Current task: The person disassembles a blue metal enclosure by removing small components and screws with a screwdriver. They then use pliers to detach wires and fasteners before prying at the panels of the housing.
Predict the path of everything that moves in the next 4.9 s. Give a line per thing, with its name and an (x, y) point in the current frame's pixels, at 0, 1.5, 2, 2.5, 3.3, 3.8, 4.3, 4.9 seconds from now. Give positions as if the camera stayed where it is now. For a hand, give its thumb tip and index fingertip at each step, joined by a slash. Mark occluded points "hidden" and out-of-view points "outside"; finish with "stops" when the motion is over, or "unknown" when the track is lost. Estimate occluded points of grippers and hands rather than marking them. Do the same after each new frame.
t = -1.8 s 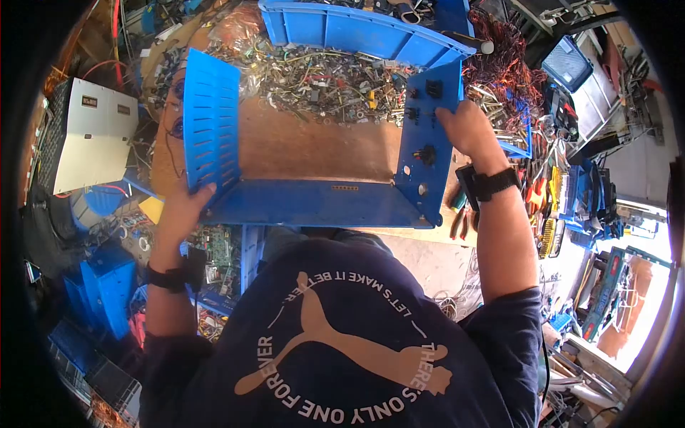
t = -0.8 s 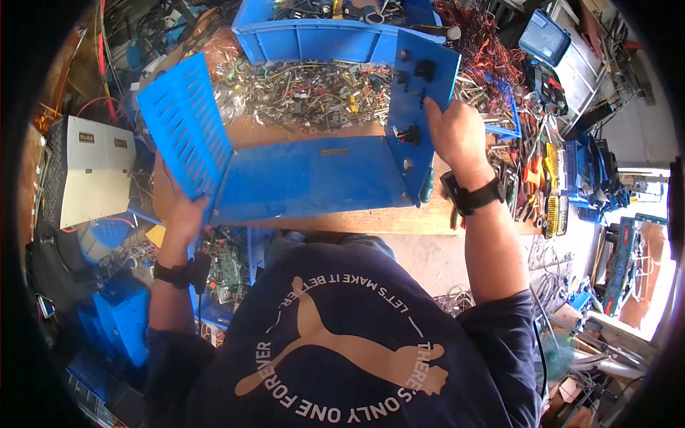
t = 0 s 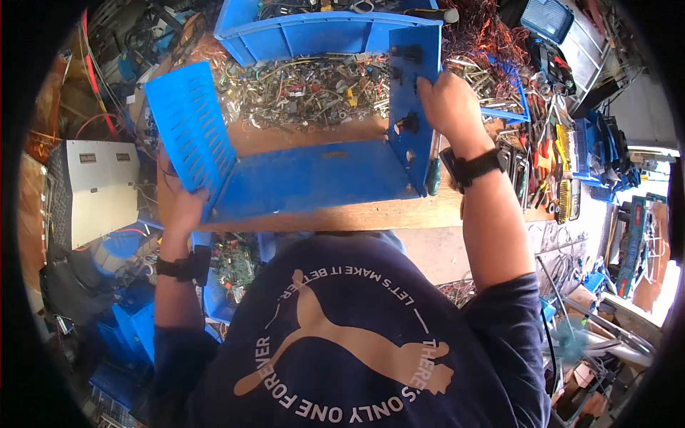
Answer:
blue U-shaped metal enclosure: (312, 178) (310, 169) (310, 178) (309, 191) (313, 185) (302, 188) (301, 186) (294, 183)
left hand: (205, 189)/(204, 176) (197, 160)/(194, 151) (200, 175)/(193, 169) (212, 208)/(204, 197) (217, 252)/(212, 235) (187, 204)/(173, 182) (194, 177)/(171, 161) (192, 179)/(169, 161)
right hand: (419, 81)/(434, 92) (412, 62)/(423, 67) (421, 78)/(434, 91) (424, 128)/(435, 138) (431, 183)/(437, 174) (417, 244)/(422, 234) (329, 150)/(339, 164) (323, 151)/(336, 153)

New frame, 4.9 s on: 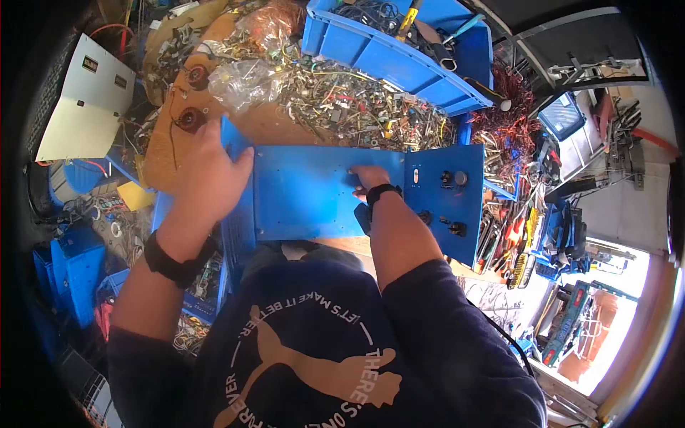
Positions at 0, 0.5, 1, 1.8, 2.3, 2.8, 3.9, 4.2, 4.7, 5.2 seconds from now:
blue U-shaped metal enclosure: (326, 193) (316, 189) (319, 189) (340, 197) (354, 201) (353, 203) (349, 207) (347, 210) (342, 217) (322, 219)
left hand: (239, 149)/(217, 114) (241, 152)/(218, 126) (246, 153)/(220, 126) (229, 144)/(209, 110) (226, 141)/(213, 120) (236, 141)/(209, 112) (258, 254)/(247, 237) (252, 244)/(243, 225) (222, 158)/(216, 145) (259, 98)/(255, 78)
right hand: (348, 169)/(355, 174) (346, 168)/(353, 172) (354, 170)/(358, 169) (375, 253)/(379, 251) (411, 279)/(415, 277) (433, 263)/(445, 247) (433, 237)/(441, 232) (434, 239)/(440, 232) (454, 218)/(455, 211) (451, 222)/(453, 234)

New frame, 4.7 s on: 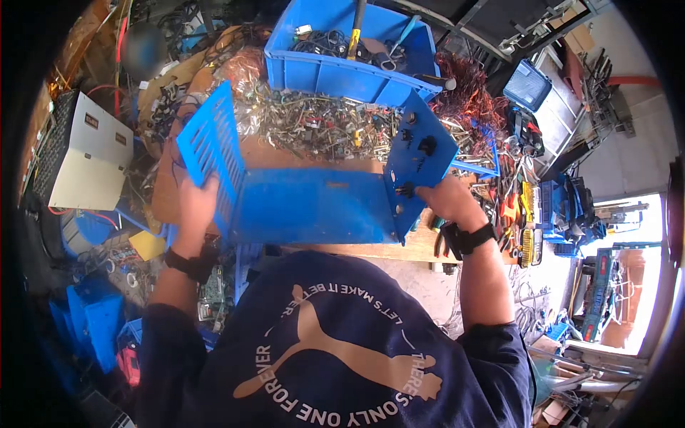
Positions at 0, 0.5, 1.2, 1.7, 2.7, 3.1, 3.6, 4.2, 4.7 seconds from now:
blue U-shaped metal enclosure: (316, 205) (299, 210) (318, 193) (346, 205) (359, 201) (338, 206) (349, 203) (350, 190) (357, 208)
left hand: (214, 174)/(209, 166) (235, 123)/(231, 110) (222, 149)/(230, 135) (224, 177)/(233, 164) (242, 207)/(243, 191) (245, 192)/(231, 177) (230, 168)/(232, 148) (256, 186)/(259, 175) (290, 216)/(286, 202)
right hand: (420, 189)/(423, 186) (419, 194)/(426, 206) (420, 180)/(439, 195) (433, 187)/(430, 188) (442, 153)/(439, 152) (447, 139)/(452, 144) (470, 227)/(469, 225) (419, 289)/(420, 288) (402, 302)/(404, 300)

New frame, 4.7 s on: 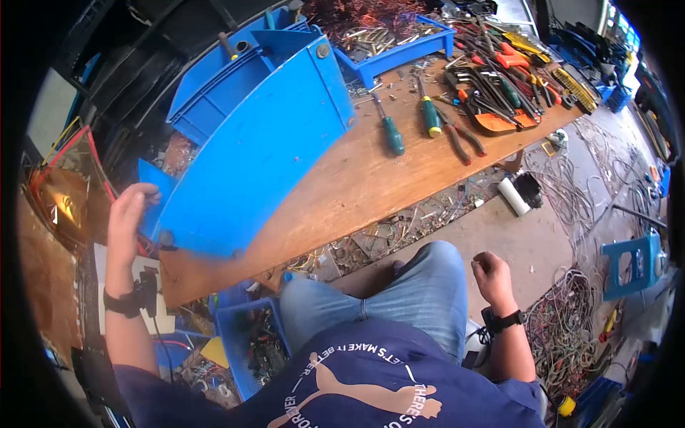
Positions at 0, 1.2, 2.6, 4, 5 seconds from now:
blue U-shaped metal enclosure: (257, 160) (256, 152) (251, 144) (246, 140) (258, 149)
left hand: (141, 194)/(155, 193) (147, 175)/(152, 181) (179, 180)/(181, 177) (170, 176)/(177, 177) (172, 178)/(171, 180)
right hand: (476, 265)/(478, 261) (411, 223)/(413, 229) (401, 234)/(397, 236) stops

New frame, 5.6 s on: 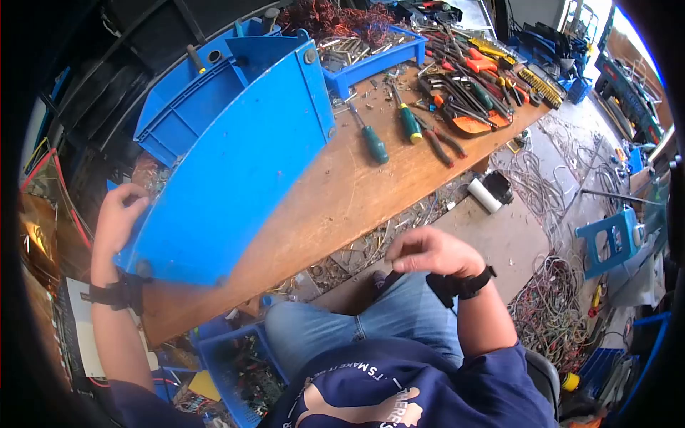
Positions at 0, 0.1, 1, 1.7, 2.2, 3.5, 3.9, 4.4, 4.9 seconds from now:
dark green-handled screwdriver: (367, 131) (367, 131) (380, 125) (343, 203) (337, 203) (323, 198) (319, 195) (340, 205) (369, 211)
small metal screwdriver bit: (349, 103) (349, 103) (358, 108) (284, 175) (280, 174) (278, 173) (278, 173) (286, 172) (329, 133)
left hand: (144, 202)/(143, 198) (144, 203)/(143, 198) (141, 202)/(140, 198) (145, 268)/(157, 256) (324, 207)/(336, 210) (351, 236)/(364, 205) (351, 235)/(364, 199) (344, 257)/(344, 224) (385, 233)/(386, 222)
right hand: (396, 263)/(392, 262) (388, 227)/(391, 217) (387, 143)/(403, 145) (373, 230)/(376, 223) (363, 229)/(367, 222) (354, 235)/(362, 214) (357, 222)/(359, 215) (360, 230)/(366, 223) (393, 249)/(373, 227)

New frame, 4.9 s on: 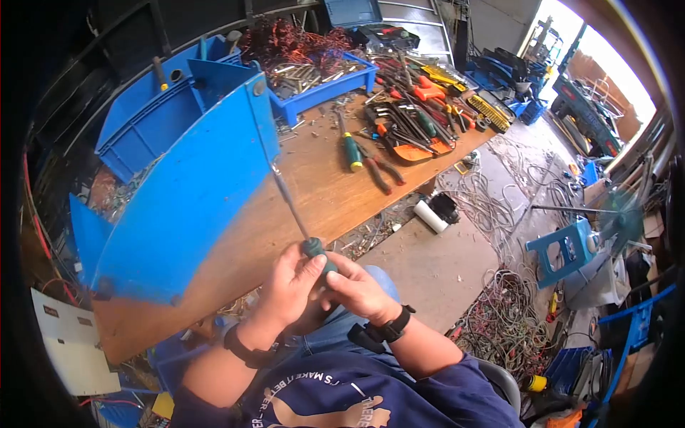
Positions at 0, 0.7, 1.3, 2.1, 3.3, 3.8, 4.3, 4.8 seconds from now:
dark green-handled screwdriver: (307, 238) (338, 177) (373, 73) (292, 51) (264, 92) (264, 85) (196, 93) (99, 149)
small metal screwdriver bit: (272, 164) (370, 147) (428, 65) hidden hidden hidden hidden hidden
small metal screwdriver bit: hidden hidden hidden hidden hidden (411, 72) outside (150, 28)
left hand: (320, 259)/(322, 248) (331, 198)/(328, 197) (357, 87)/(346, 94) (276, 41)/(267, 57) (251, 89)/(241, 102) (250, 86)/(242, 95) (158, 112)/(168, 115) (72, 185)/(88, 172)
right hand: (328, 273)/(311, 253) (364, 157)/(359, 156) (430, 61)/(412, 65) (423, 86)/(424, 91) (400, 137)/(395, 142) (407, 72)/(406, 69) outside (149, 28)/(151, 29)

